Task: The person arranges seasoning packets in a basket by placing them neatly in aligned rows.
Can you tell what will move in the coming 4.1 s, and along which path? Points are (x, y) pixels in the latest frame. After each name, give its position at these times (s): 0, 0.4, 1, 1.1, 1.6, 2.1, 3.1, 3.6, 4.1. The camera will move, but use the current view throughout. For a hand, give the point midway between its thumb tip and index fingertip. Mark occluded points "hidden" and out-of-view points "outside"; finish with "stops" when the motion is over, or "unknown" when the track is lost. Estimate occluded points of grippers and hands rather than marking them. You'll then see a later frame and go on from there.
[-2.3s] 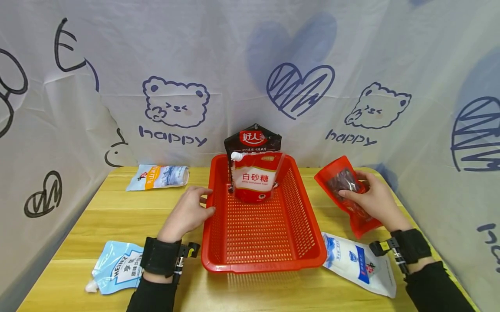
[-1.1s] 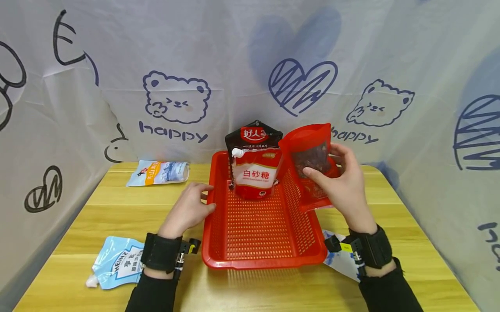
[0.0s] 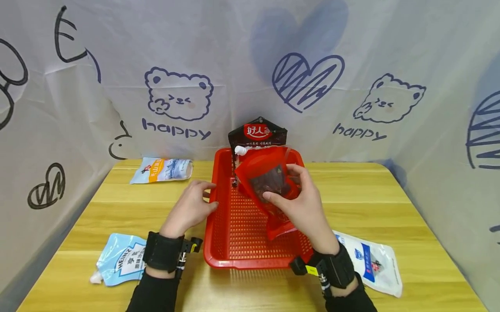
red dried chili pouch: (273, 192) (271, 195) (258, 201) (258, 202) (254, 203) (251, 195) (258, 194) (256, 200) (254, 196)
left hand: (216, 192) (221, 182) (238, 182) (240, 182) (236, 182) (222, 174) (228, 178) (241, 199) (237, 194)
right hand: (272, 179) (269, 181) (255, 191) (253, 192) (251, 193) (269, 185) (282, 186) (275, 191) (275, 186)

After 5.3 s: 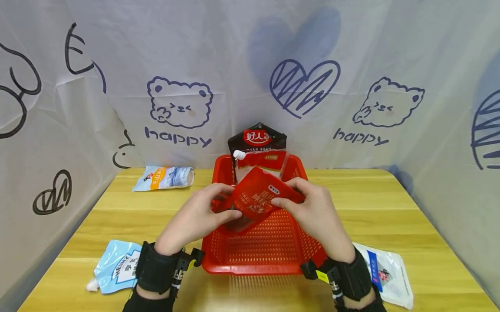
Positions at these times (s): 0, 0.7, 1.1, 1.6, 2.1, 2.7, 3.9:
red dried chili pouch: (252, 200) (254, 197) (257, 203) (271, 199) (265, 199) (262, 190) (264, 189)
left hand: (238, 201) (240, 196) (241, 203) (227, 195) (218, 203) stops
right hand: (274, 193) (272, 184) (271, 186) (283, 181) (273, 182) (270, 175) (314, 183)

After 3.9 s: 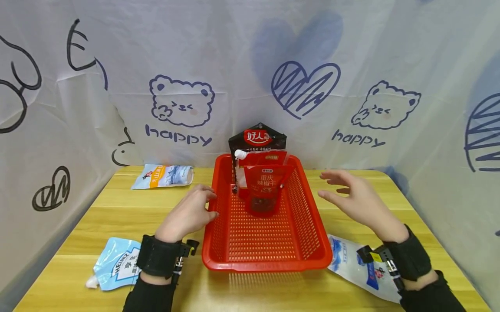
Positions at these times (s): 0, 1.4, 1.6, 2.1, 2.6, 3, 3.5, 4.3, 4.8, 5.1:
white sea salt pouch with blue label: (363, 269) (365, 272) (366, 268) (363, 249) (356, 227) (341, 207) (308, 188) (279, 201) (277, 207) (275, 209)
left hand: (217, 204) (217, 204) (217, 204) (217, 204) (217, 204) (217, 204) (217, 204) (219, 203) (243, 191) (255, 197)
right hand: (314, 183) (334, 245) (335, 242) (341, 222) (342, 201) (332, 185) (309, 176) (275, 191) (265, 199) (262, 204)

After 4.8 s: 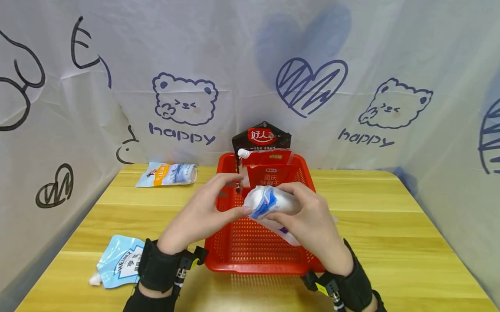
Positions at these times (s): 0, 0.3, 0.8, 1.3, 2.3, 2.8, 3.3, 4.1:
white sea salt pouch with blue label: (278, 212) (276, 215) (273, 214) (273, 214) (267, 216) (269, 209) (268, 203) (265, 214)
left hand: (246, 192) (258, 197) (257, 201) (248, 194) (256, 210) (250, 199) (247, 199) (256, 209)
right hand: (268, 200) (265, 204) (262, 207) (272, 202) (266, 208) (285, 182) (280, 192) (273, 201)

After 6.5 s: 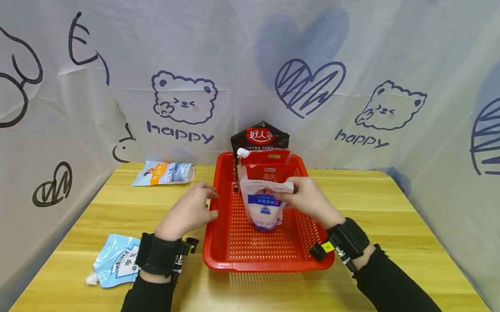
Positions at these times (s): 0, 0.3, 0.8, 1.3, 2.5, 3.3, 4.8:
white sea salt pouch with blue label: (265, 204) (267, 203) (270, 203) (284, 198) stops
light blue salt pouch with orange stripe: (163, 173) (163, 173) (163, 173) (163, 173) (163, 173) (165, 172) (189, 175)
left hand: (217, 204) (218, 203) (218, 203) (218, 203) (182, 171) (181, 174) (197, 168)
right hand: (273, 193) (273, 192) (287, 189) (307, 187) (301, 189) stops

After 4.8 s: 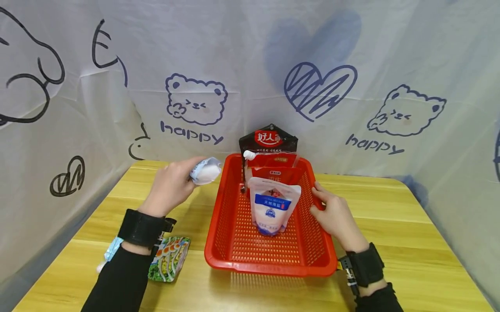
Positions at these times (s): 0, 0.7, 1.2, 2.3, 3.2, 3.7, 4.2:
light blue salt pouch with orange stripe: (195, 173) (234, 189) (253, 201) (269, 209) (272, 204) (264, 207) (263, 208)
left hand: (204, 167) (238, 183) (257, 196) (272, 205) (246, 195) (248, 193) (246, 199)
right hand: (308, 193) (311, 195) (300, 196) (278, 202) (293, 195) (286, 201) (284, 209)

